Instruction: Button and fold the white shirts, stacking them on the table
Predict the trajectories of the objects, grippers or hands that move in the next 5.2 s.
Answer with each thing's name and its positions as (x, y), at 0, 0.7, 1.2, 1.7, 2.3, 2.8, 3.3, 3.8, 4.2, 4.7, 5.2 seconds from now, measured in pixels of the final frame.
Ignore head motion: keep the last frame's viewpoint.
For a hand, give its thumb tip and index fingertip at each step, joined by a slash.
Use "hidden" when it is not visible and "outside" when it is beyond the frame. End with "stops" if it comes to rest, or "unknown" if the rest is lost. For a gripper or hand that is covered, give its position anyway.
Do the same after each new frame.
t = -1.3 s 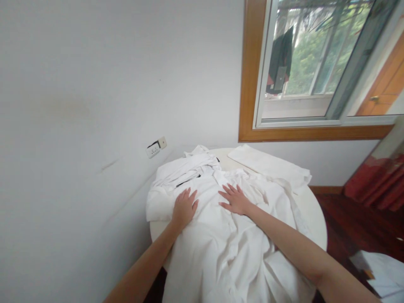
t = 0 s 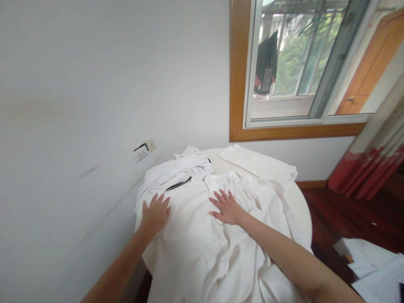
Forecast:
left hand: (171, 206)/(172, 199) (196, 195)/(198, 187) (222, 192)/(225, 184) (215, 196)/(216, 185) (221, 199)/(220, 188) (222, 197)/(220, 188) (214, 191)/(217, 188) (209, 185)/(209, 189) (207, 186)/(207, 187) stops
right hand: (211, 213)/(210, 198) (255, 179)/(247, 172) (254, 184)/(247, 180) (255, 182)/(251, 180) (253, 175)/(252, 175) (230, 184)/(231, 185) (219, 190)/(218, 190) (231, 188)/(229, 189) (251, 208)/(247, 200) (262, 215)/(258, 218) (243, 195)/(242, 201)

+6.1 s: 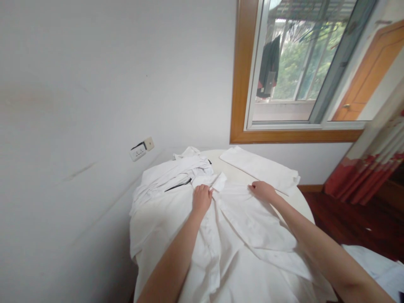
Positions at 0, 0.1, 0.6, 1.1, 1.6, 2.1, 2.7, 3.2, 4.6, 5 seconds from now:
left hand: (212, 190)/(210, 192) (213, 192)/(212, 192) (213, 193)/(213, 194) (212, 193)/(214, 185) (219, 189)/(218, 183) (216, 188)/(216, 182) (207, 199)/(208, 191) (218, 200)/(226, 192) (219, 206)/(221, 198) (219, 206)/(220, 198)
right hand: (250, 184)/(253, 190) (248, 186)/(253, 193) (244, 179)/(246, 182) (236, 181)/(237, 184) (231, 175)/(233, 173) (226, 193)/(223, 190) (226, 196)/(226, 188) (245, 185)/(240, 181) (249, 206)/(241, 199) (253, 210)/(248, 205)

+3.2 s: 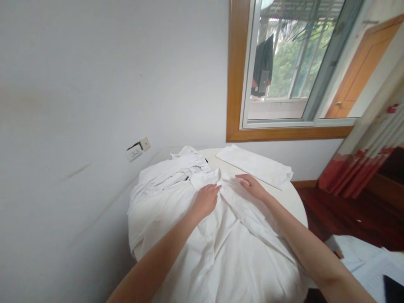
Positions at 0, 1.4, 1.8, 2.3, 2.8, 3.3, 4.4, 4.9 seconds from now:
right hand: (240, 182)/(236, 178) (243, 201)/(236, 195) (247, 205)/(243, 200) (263, 190)/(258, 187) (267, 193)/(268, 191) (266, 193)/(267, 195) (290, 181)/(290, 181) (277, 194)/(276, 196)

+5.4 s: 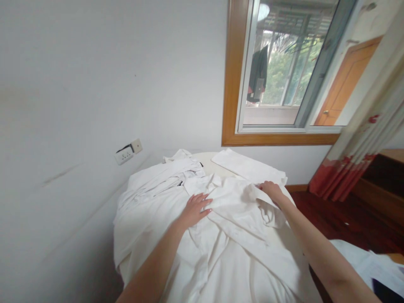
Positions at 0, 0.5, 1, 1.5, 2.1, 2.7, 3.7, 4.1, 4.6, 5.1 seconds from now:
right hand: (259, 190)/(261, 191) (262, 174)/(265, 173) (265, 176)/(266, 174) (235, 181)/(235, 180) (234, 184)/(233, 181) (234, 184)/(233, 183) (232, 185)/(233, 182) (233, 186)/(233, 183) (232, 187)/(230, 183) (212, 191)/(208, 189)

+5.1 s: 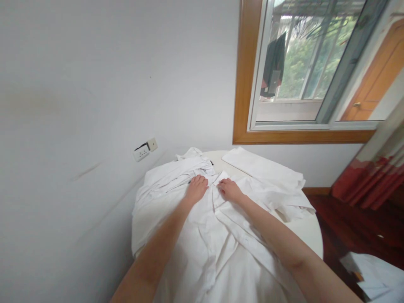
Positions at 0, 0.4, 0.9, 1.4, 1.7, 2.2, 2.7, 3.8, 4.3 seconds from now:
white collared button-up shirt: (222, 235) (221, 235) (220, 235) (219, 236) (219, 239) (220, 242) (222, 243) (222, 245) (225, 247)
left hand: (207, 187)/(206, 185) (206, 184)/(207, 181) (217, 194)/(217, 187) (216, 197)/(217, 189) (215, 201)/(216, 192) stops
right hand: (221, 190)/(218, 188) (219, 192)/(218, 186) (218, 196)/(217, 187) (258, 194)/(257, 187) (257, 201)/(256, 192) (292, 200)/(303, 202) (282, 185)/(278, 183) (316, 191)/(319, 191) (378, 155)/(382, 154)

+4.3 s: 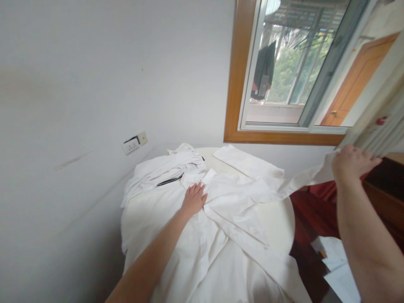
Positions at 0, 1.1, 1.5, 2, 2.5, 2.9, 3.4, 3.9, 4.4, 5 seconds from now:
left hand: (206, 195)/(205, 187) (204, 189)/(207, 184) (189, 177)/(188, 175) (191, 172)/(189, 171) (197, 172)/(198, 166) (212, 196)/(212, 188) (216, 202)/(212, 188) (216, 202)/(216, 192) (221, 220)/(217, 195) (219, 222)/(217, 196)
right hand: (338, 152)/(342, 151) (237, 186)/(238, 179) (218, 183)/(216, 177) (214, 186)/(217, 176) (216, 187)/(218, 180) (224, 187)/(223, 182) (231, 192)/(229, 184) (233, 206)/(230, 195) (236, 210)/(232, 195) (239, 210)/(234, 196)

